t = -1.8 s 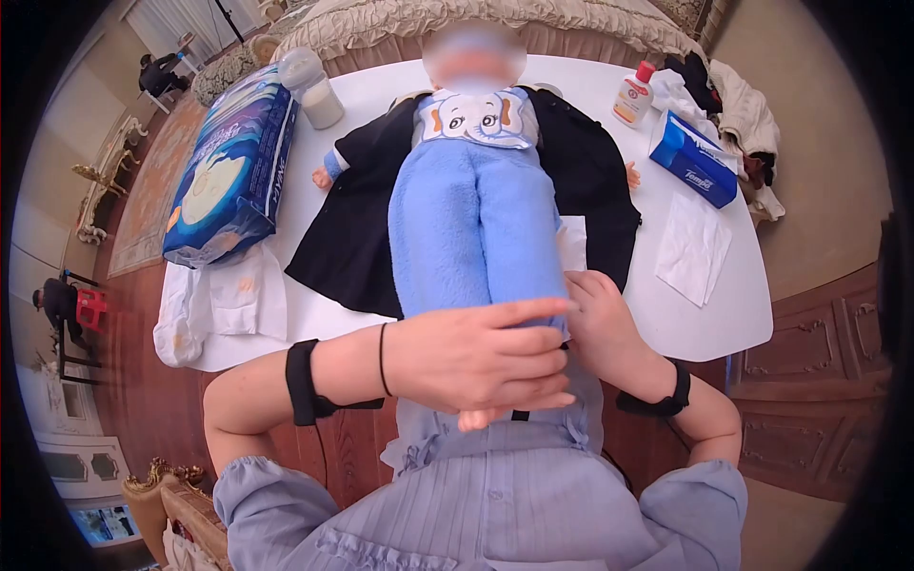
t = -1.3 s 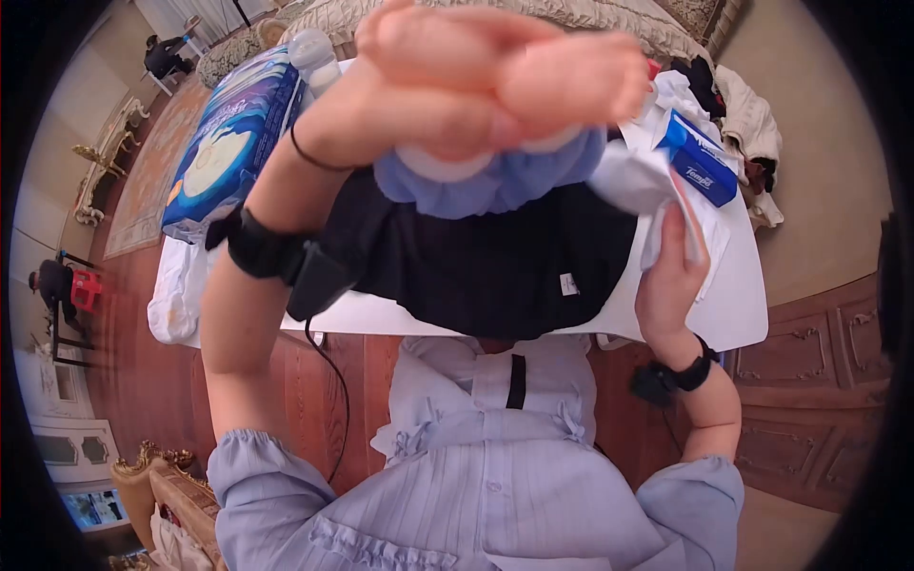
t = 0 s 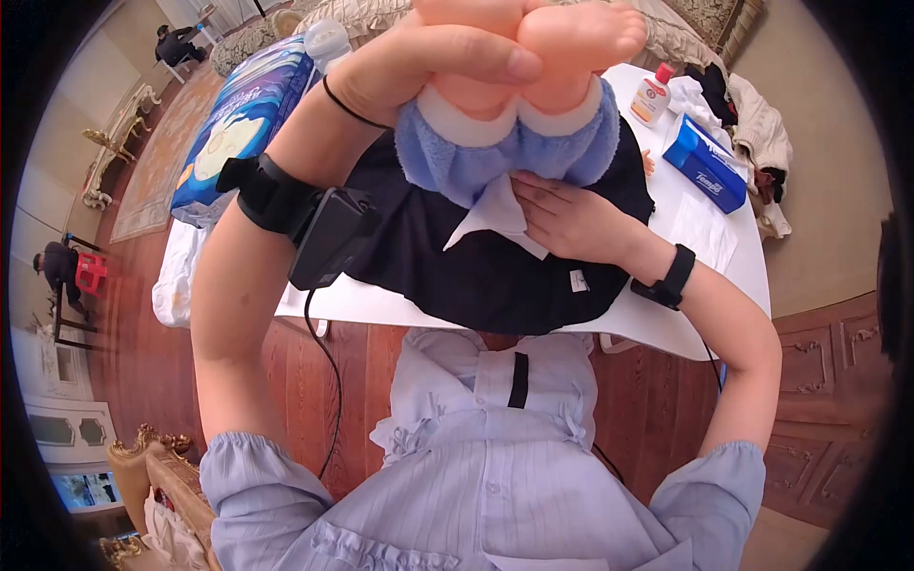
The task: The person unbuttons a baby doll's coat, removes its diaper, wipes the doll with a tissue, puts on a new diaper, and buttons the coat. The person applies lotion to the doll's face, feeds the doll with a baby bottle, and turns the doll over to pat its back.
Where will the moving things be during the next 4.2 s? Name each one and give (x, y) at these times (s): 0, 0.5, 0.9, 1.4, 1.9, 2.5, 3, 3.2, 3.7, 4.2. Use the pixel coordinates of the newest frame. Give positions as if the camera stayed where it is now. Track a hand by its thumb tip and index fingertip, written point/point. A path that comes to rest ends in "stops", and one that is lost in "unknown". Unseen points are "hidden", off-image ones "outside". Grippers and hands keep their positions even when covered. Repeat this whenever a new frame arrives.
baby doll in blue outfit and black coat: (500, 154) (502, 161) (500, 164) (501, 171) (500, 173) (497, 170) stops
folded white tissue: (494, 214) (509, 279) (481, 235) (481, 252) (525, 277) (503, 207) (516, 220) (497, 202) (483, 212) (484, 222)
left hand: (514, 61)/(573, 29) (518, 68)/(574, 31) (517, 75)/(583, 37) (511, 80)/(600, 47) (532, 76)/(597, 52) (540, 85)/(612, 53) (516, 103)/(611, 51) (530, 95)/(603, 54) (499, 101)/(602, 59) (514, 109)/(574, 76)
right hand: (540, 228)/(523, 209) (563, 245)/(527, 231) (520, 244)/(521, 234) (529, 273)/(506, 263) (558, 250)/(541, 222) (533, 226)/(521, 211) (547, 239)/(518, 223) (536, 218)/(510, 200) (530, 231)/(503, 211) (536, 237)/(506, 218)

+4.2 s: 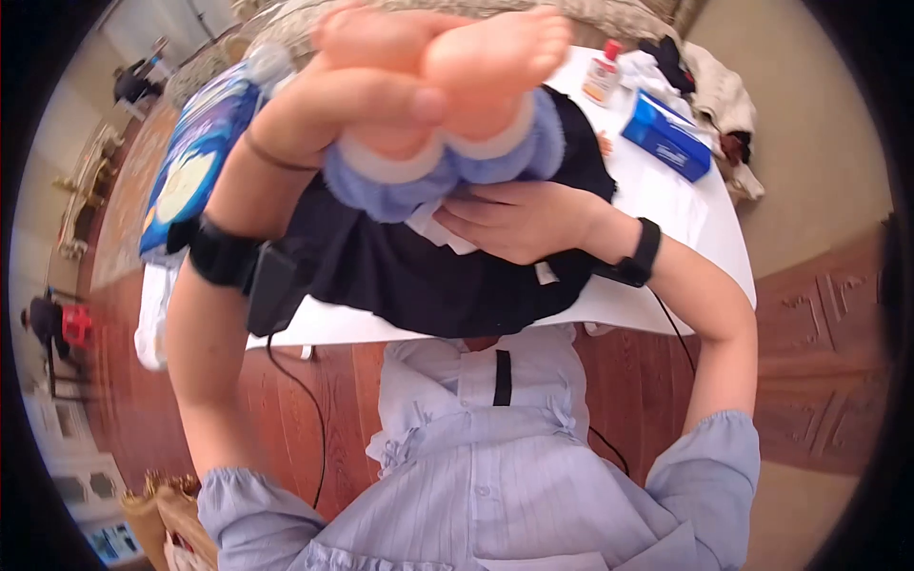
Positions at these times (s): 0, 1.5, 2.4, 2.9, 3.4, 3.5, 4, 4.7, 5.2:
baby doll in blue outfit and black coat: (436, 174) (483, 155) (448, 162) (432, 167) (413, 166) stops
folded white tissue: (437, 228) (682, 88) hidden hidden hidden hidden hidden hidden hidden
white disposable diaper: hidden hidden (219, 288) (219, 288) (219, 288) (219, 288) (209, 297) (211, 336) (220, 339)
left hand: (418, 119)/(498, 68) (502, 368)/(529, 353) (467, 370)/(514, 350) (442, 366)/(469, 340) (246, 318)/(213, 290) (240, 323)/(215, 297) (208, 322)/(209, 310) (231, 373)/(227, 359) (181, 306)/(177, 291)
right hand: (493, 236)/(459, 221) (694, 100)/(689, 90) (623, 129)/(618, 85) (518, 307)/(481, 300) (491, 302)/(453, 278) (426, 292)/(386, 268) (198, 232)/(187, 224) (186, 284)/(175, 248) (273, 331)/(271, 316)

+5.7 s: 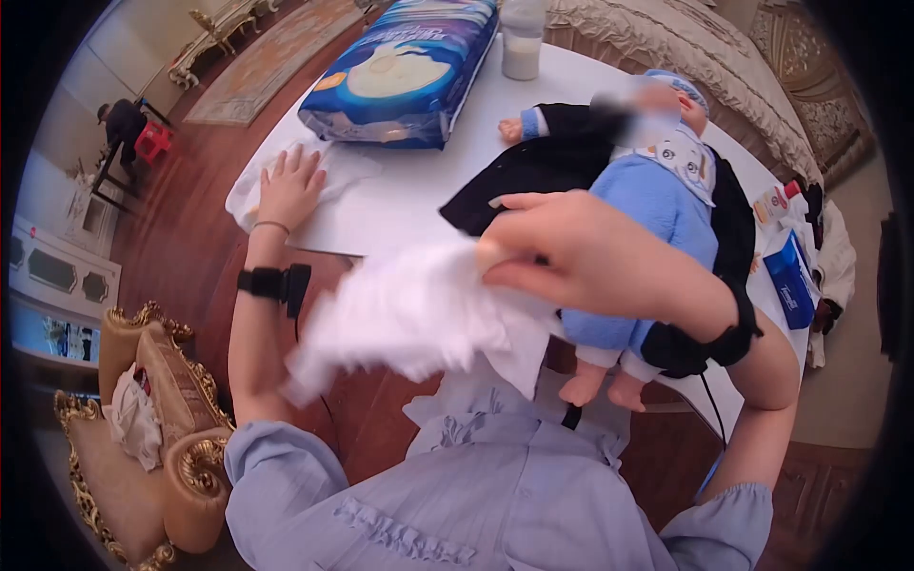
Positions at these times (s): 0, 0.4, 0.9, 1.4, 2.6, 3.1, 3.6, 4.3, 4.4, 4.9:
white disposable diaper: (414, 311) (567, 139) (606, 164) (544, 186) (624, 171) (546, 220) (554, 200) (569, 242) (550, 264) (574, 267)
left hand: (319, 170)/(313, 147) (403, 152)/(392, 129) (530, 133)/(568, 130) (574, 248)/(575, 235) (543, 164)/(543, 105) (570, 80)/(576, 75) (345, 186)/(376, 112) (433, 165)/(451, 161) (402, 138)/(423, 134) (554, 135)/(566, 144)
right hand: (503, 275)/(520, 271) (635, 150)/(594, 156) (642, 198)/(643, 165) (616, 223)/(618, 144) (696, 104)/(657, 94) (610, 251)/(577, 194) (656, 158)/(600, 148) (692, 242)/(638, 225) (679, 291)/(628, 285) (614, 244)/(650, 171)

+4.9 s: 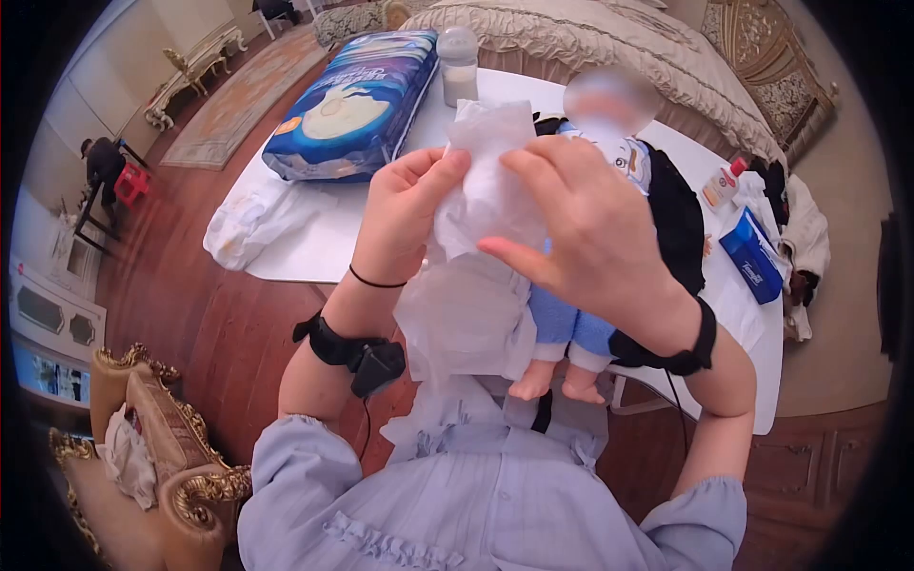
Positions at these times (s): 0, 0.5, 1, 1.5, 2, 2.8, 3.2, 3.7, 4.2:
white disposable diaper: (471, 257) (476, 248) (477, 249) (481, 245) (486, 281) (476, 246) (489, 244) (478, 249) (481, 243)
left hand: (453, 152)/(471, 158) (477, 236)/(445, 144) (436, 220)/(427, 205) (457, 212)/(456, 203) (483, 234)/(480, 233) (402, 176)/(395, 168) (447, 193)/(459, 175) (440, 169)/(437, 162) (394, 145)/(393, 142)
right hand: (509, 234)/(523, 163) (537, 187)/(543, 185) (554, 174)/(548, 193) (545, 189)/(554, 183) (503, 214)/(526, 209) (624, 119)/(596, 122) (610, 135)/(579, 147) (526, 196)/(508, 178) (541, 198)/(526, 195)

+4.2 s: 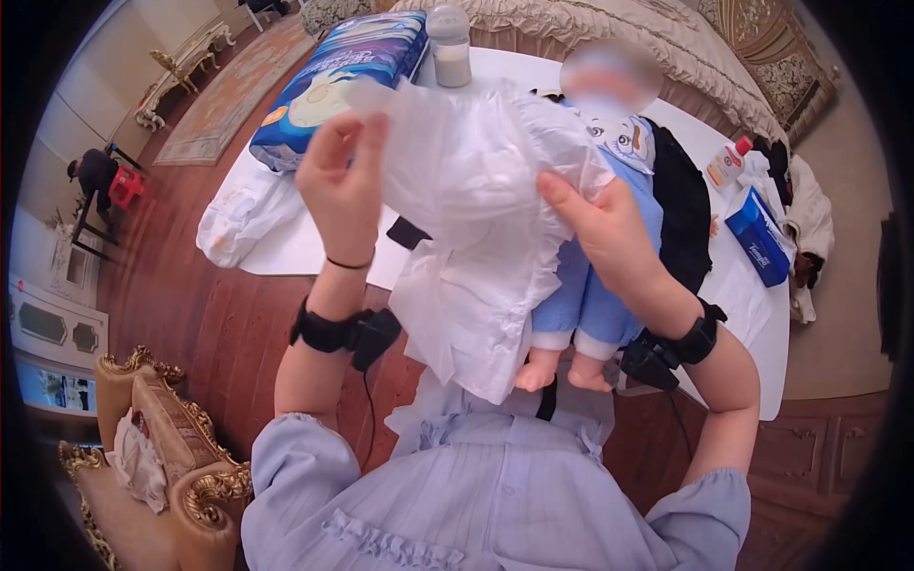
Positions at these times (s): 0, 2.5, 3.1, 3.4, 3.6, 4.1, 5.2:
baby doll in blue outfit and black coat: (621, 178) hidden (692, 156) (692, 159) (693, 167) (691, 172) (682, 193)
white disposable diaper: (478, 228) (558, 315) (563, 290) (548, 271) (566, 248) (595, 274) (588, 281)
left hand: (380, 127)/(380, 125) (506, 182)/(562, 184) (552, 185)/(547, 201) (551, 186)/(543, 177) (544, 195)/(538, 173) (583, 289)/(601, 248) (601, 280)/(626, 229)

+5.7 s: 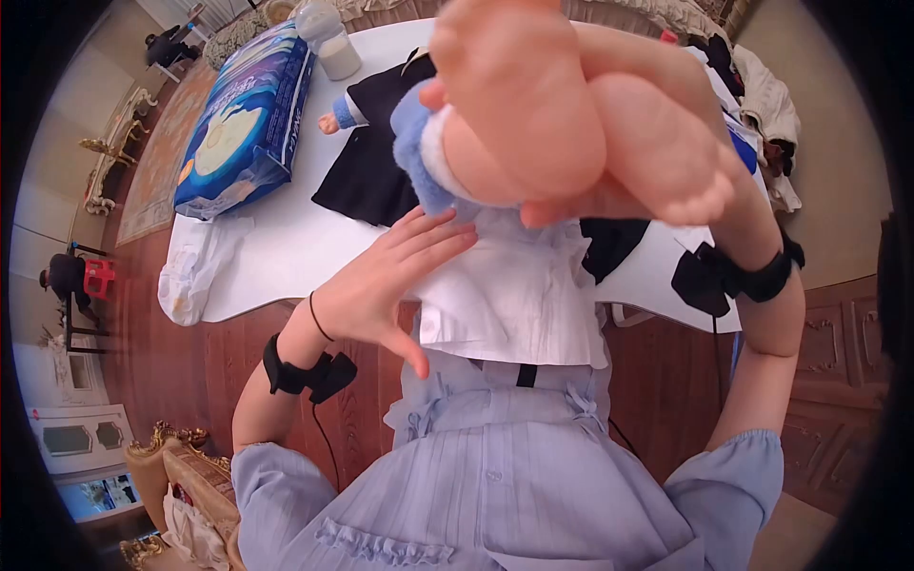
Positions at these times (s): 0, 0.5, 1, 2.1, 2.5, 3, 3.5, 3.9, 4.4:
baby doll in blue outfit and black coat: (493, 143) (490, 152) (492, 150) (530, 120) (449, 155) (499, 141) (490, 148) stops
white disposable diaper: (511, 285) hidden hidden (526, 208) (539, 193) (493, 163) (508, 166) (522, 182) (513, 162)
left hand: (439, 374)/(473, 242) (450, 347)/(469, 329) (495, 365)/(506, 348) (466, 139)/(457, 137) (517, 94)/(505, 91) (449, 126)/(464, 94) (461, 175)/(488, 105) (447, 106)/(479, 95) (396, 90)/(415, 89)
right hand: (536, 176)/(491, 97) (503, 344)/(471, 324) (520, 359)/(490, 331) (580, 340)/(569, 319) (571, 345)/(565, 319) (589, 330)/(573, 326) (533, 72)/(559, 133) (580, 158)/(555, 153) (574, 117)/(542, 115)

